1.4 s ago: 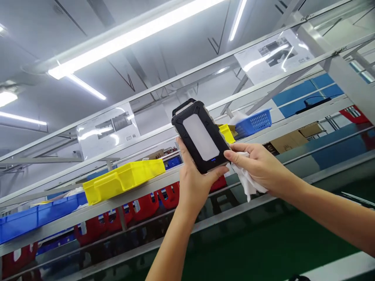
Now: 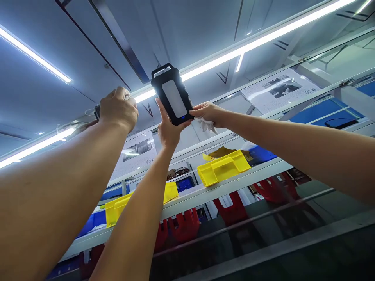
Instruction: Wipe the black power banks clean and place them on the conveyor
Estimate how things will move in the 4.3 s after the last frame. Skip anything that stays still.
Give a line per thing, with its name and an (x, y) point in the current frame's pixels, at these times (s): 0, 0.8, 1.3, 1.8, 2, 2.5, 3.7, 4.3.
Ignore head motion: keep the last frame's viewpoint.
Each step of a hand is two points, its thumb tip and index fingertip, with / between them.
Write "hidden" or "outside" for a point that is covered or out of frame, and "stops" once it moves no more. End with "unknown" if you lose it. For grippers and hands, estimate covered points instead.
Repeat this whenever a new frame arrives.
black power bank with white panel: (173, 96) (194, 140) outside outside outside outside outside outside
white wiping cloth: (206, 125) (235, 170) outside outside outside outside outside hidden
left hand: (191, 122)/(155, 99) (215, 167)/(174, 143) outside unknown
right hand: (187, 112)/(186, 117) (210, 157)/(212, 162) outside outside unknown

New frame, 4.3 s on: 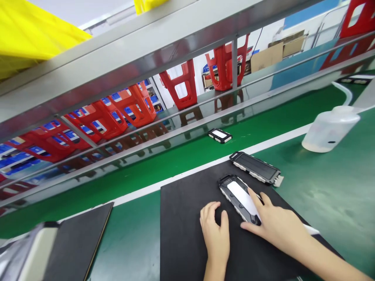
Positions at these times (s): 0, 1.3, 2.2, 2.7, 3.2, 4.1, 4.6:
black power bank with white panel: (241, 200) (206, 269) hidden (221, 259) (233, 249) (208, 222) (205, 218)
left hand: (223, 211)/(223, 204) (169, 218)/(233, 201) (172, 192)/(230, 187) (181, 193)/(231, 189) (203, 230)/(243, 258) (213, 218)/(214, 207) (214, 220)/(215, 207)
right hand: (246, 217)/(249, 190) (255, 214)/(240, 194) (273, 237)/(251, 227) outside/(224, 259) (237, 229)/(227, 225) (223, 214)/(212, 207) (224, 216)/(213, 212)

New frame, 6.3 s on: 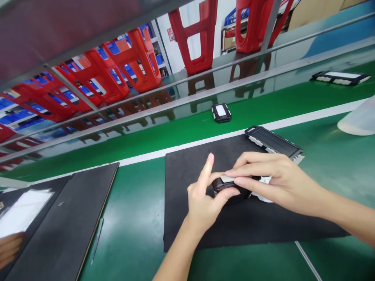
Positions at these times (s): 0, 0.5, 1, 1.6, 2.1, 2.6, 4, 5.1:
black power bank with white panel: (231, 186) (229, 188) (225, 188) (235, 187) (244, 192) (248, 199) (245, 195) (241, 191)
left hand: (237, 189)/(211, 151) (240, 189)/(209, 151) (237, 188)/(222, 159) (242, 195)/(234, 185) (234, 188)/(236, 189) (233, 192)/(233, 190) (231, 192)/(225, 180) (265, 203)/(233, 191)
right hand: (237, 178)/(223, 182) (236, 180)/(222, 185) (234, 182)/(217, 186) (240, 183)/(235, 185) (246, 179)/(248, 188) (253, 185)/(255, 185) (243, 187)/(246, 183) (234, 178)/(255, 196)

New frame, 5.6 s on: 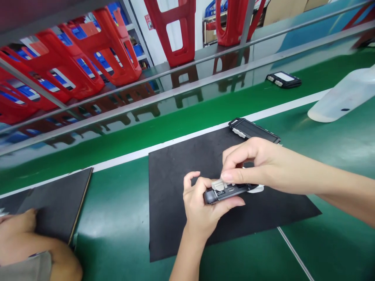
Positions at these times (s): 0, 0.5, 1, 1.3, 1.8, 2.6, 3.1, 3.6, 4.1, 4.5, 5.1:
black power bank with white panel: (229, 190) (226, 190) (224, 190) (220, 190) (217, 191) (212, 187) (225, 189) (230, 193) (235, 199) stops
left hand: (252, 200)/(218, 192) (250, 200)/(218, 190) (248, 198)/(220, 189) (247, 195)/(217, 189) (240, 190)/(219, 188) (236, 203)/(217, 182) (214, 181)/(224, 193) (216, 185)/(224, 196) (223, 193)/(229, 202) (219, 192)/(228, 202) (233, 190)/(226, 197)
right hand: (219, 183)/(236, 193) (217, 180)/(235, 193) (216, 178)/(233, 193) (219, 182)/(231, 199) (230, 185)/(217, 191) (229, 186)/(214, 188) (235, 176)/(223, 184) (234, 178)/(245, 177) (236, 186)/(242, 185) (234, 189)/(245, 189) (241, 183)/(255, 185)

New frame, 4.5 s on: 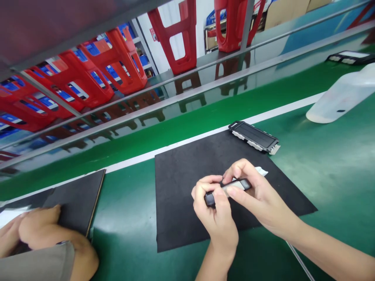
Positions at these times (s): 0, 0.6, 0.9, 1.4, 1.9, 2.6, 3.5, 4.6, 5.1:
black power bank with white panel: (229, 190) (227, 189) (231, 191) (233, 201) (229, 186) (207, 185) (203, 191) (193, 189) (186, 173)
white wiping cloth: (261, 172) (261, 172) (261, 172) (261, 172) (263, 170) (264, 169) (231, 167) (242, 149) (210, 147)
left hand: (215, 185)/(222, 193) (227, 184)/(221, 189) (223, 186)/(223, 192) (214, 199)/(223, 199) (177, 184)/(195, 162) (170, 175)/(213, 160) (161, 199)/(202, 159) (143, 197)/(200, 159) (140, 168)/(183, 139)
right hand: (227, 182)/(236, 182) (232, 176)/(244, 178) (239, 176)/(240, 180) (254, 180)/(241, 200) (233, 172)/(213, 164) (262, 169)/(251, 165) (226, 169)/(222, 167) (237, 146)/(222, 136) (228, 140)/(199, 143)

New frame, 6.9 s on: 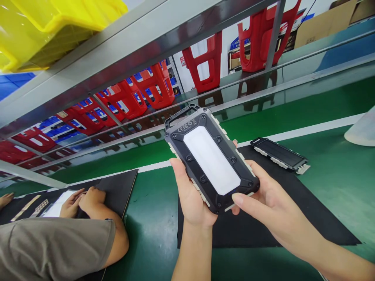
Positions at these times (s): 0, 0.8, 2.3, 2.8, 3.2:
black power bank with white panel: (212, 159) (208, 159) (195, 171) (193, 172) (193, 169)
white wiping cloth: hidden hidden (206, 196) (224, 221) (208, 197)
left hand: (172, 154)/(203, 129) (171, 155)/(214, 138) (169, 172)/(198, 153) (165, 172)/(194, 154) (167, 169)/(198, 152)
right hand: (230, 191)/(228, 175) (233, 177)/(226, 158) (220, 193)/(199, 192) (238, 214)/(219, 221) (218, 196)/(206, 203)

